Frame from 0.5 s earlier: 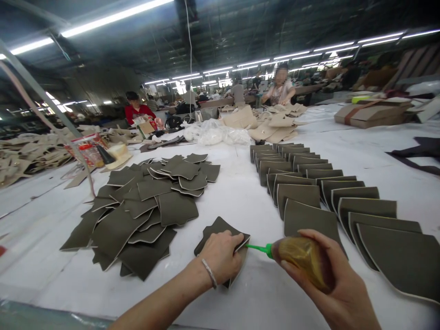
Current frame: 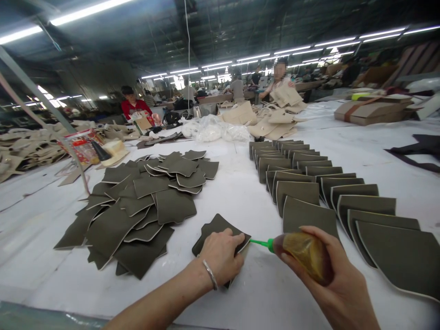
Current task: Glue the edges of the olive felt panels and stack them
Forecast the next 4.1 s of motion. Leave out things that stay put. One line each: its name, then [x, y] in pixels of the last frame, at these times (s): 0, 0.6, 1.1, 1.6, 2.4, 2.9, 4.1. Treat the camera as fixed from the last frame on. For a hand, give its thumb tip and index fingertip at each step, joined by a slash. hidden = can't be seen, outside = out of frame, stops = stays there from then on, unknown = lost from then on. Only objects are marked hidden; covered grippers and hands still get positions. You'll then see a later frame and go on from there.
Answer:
glue bottle with green nozzle: [302, 254] [305, 260] [306, 257] [297, 282] [298, 287] [295, 281] [323, 257]
left hand: [238, 254]/[248, 240] [238, 254]/[247, 240] [239, 252]/[247, 239] [237, 252]/[245, 235] [236, 249]/[241, 234] stops
right hand: [290, 253]/[300, 234] [294, 253]/[304, 236] [295, 256]/[305, 239] [292, 272]/[297, 251] [290, 285]/[296, 261] [289, 277]/[293, 253] [319, 248]/[314, 236]

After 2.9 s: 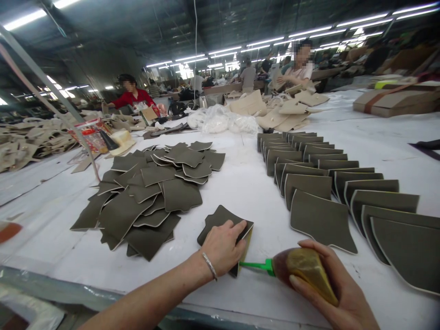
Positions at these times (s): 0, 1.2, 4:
glue bottle with green nozzle: [302, 272] [333, 251] hidden
olive felt panel: [225, 233] [225, 232] [331, 217]
left hand: [242, 240]/[247, 224] [240, 238]/[248, 223] [284, 193]/[276, 184]
right hand: [296, 268]/[302, 245] [331, 242]/[324, 229] unknown

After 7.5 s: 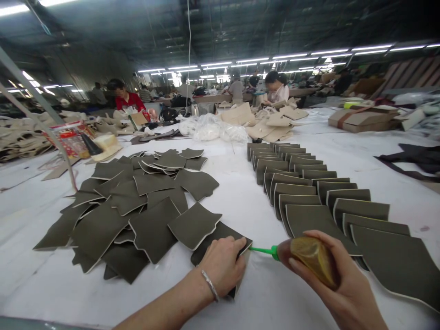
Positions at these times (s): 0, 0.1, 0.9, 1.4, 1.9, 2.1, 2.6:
glue bottle with green nozzle: [307, 258] [307, 263] [305, 273] [302, 293] [309, 271] [309, 277] [303, 285]
left hand: [241, 255]/[250, 248] [241, 255]/[250, 246] [240, 254]/[247, 241] stops
right hand: [294, 255]/[305, 237] [295, 255]/[304, 238] [294, 273]/[298, 250] [297, 279]/[299, 257] [301, 269]/[305, 250] [302, 270]/[307, 250] [297, 278]/[301, 254]

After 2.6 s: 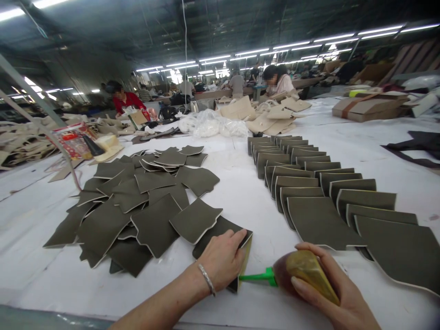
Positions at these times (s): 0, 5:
olive felt panel: [223, 244] [324, 225]

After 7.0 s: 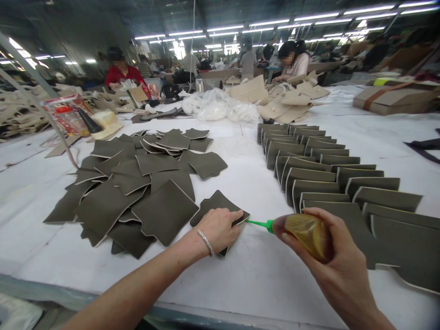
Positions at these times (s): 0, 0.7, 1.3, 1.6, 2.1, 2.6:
glue bottle with green nozzle: [302, 234] [300, 238] [293, 254] [291, 258] [301, 247] [298, 249]
right hand: [289, 230]/[304, 211] [291, 234]/[302, 216] [287, 248]/[295, 228] [285, 253]/[292, 232] [292, 246]/[302, 228] [293, 241]/[300, 223]

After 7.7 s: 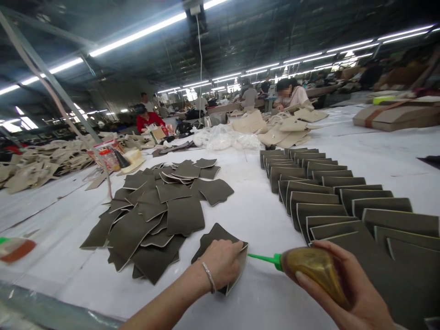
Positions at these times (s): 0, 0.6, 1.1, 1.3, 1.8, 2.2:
glue bottle with green nozzle: hidden [295, 265] [296, 259] [296, 272] [296, 275] [289, 289]
left hand: [232, 259]/[243, 254] [234, 259]/[244, 254] [235, 259]/[246, 251] [236, 260]/[246, 249] stops

